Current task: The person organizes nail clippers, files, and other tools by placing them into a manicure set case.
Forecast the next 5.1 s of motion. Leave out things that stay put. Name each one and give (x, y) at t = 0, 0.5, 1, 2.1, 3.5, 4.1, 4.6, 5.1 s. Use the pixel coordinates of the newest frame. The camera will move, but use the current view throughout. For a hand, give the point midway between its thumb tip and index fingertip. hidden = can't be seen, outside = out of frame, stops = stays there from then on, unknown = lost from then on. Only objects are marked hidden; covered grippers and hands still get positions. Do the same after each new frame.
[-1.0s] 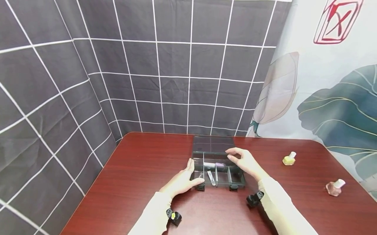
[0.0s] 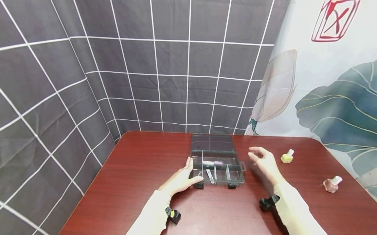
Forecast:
yellow nail polish bottle: (287, 157) (287, 157) (287, 157) (288, 156) (270, 151) (255, 147) (241, 147) (229, 149)
right hand: (252, 151) (267, 154) (283, 155) (291, 158) (272, 150) (257, 147) (243, 148) (229, 151)

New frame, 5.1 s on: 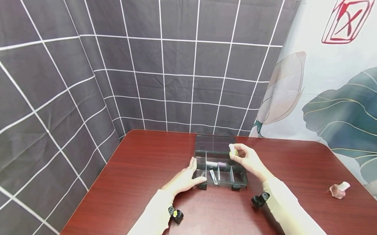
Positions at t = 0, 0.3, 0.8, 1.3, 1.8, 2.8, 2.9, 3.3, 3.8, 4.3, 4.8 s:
yellow nail polish bottle: (233, 151) (229, 153) (222, 154) (218, 156) (215, 160) stops
right hand: (234, 153) (229, 155) (223, 157) (219, 159) (221, 158) (243, 153) (246, 153) (259, 152) (276, 158) (291, 166) (315, 173)

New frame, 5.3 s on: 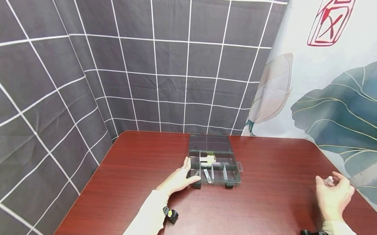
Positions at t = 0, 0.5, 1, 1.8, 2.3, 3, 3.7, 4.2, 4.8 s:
pink nail polish bottle: (328, 182) (326, 183) (327, 183) (324, 181) (308, 172) (288, 165) (267, 158) (254, 153) (237, 150)
right hand: (331, 176) (338, 181) (332, 183) (328, 182) (311, 172) (289, 165) (267, 158) (255, 153) (239, 151)

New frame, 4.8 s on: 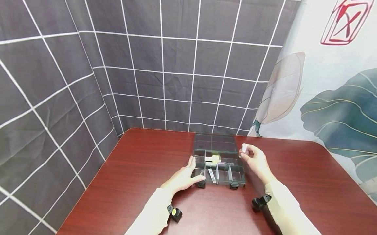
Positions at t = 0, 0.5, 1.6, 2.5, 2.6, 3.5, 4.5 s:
pink nail polish bottle: (243, 151) (235, 155) (231, 159) stops
left hand: (202, 167) (202, 167) (202, 167) (198, 148) (198, 147) (200, 137) (200, 142)
right hand: (245, 152) (236, 156) (239, 153) (244, 147) (244, 147) (246, 139) (251, 145)

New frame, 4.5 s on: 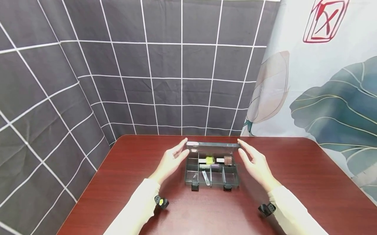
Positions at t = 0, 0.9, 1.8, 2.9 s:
left hand: (190, 145) (195, 179) (198, 180) (204, 179)
right hand: (241, 146) (237, 178) (233, 179) (229, 177)

